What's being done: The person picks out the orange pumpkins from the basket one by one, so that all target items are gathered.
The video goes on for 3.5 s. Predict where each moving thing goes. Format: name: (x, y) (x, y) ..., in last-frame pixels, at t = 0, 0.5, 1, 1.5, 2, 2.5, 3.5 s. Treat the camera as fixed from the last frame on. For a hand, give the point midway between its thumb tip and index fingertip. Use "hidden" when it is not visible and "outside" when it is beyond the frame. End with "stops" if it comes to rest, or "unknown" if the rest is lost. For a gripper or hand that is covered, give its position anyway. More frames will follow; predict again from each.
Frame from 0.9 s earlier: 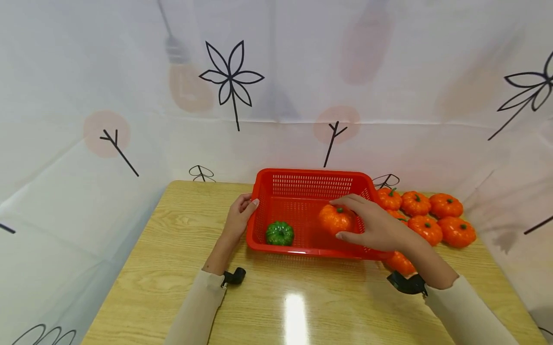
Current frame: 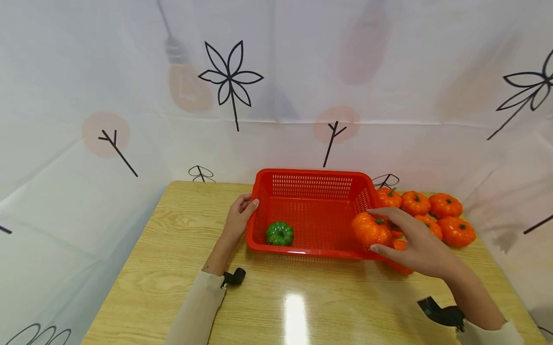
orange toy pumpkin: (372, 230) (399, 235) (421, 245) (437, 255) stops
right hand: (377, 232) (407, 237) (425, 245) (440, 255) (447, 259) (447, 259) (446, 248)

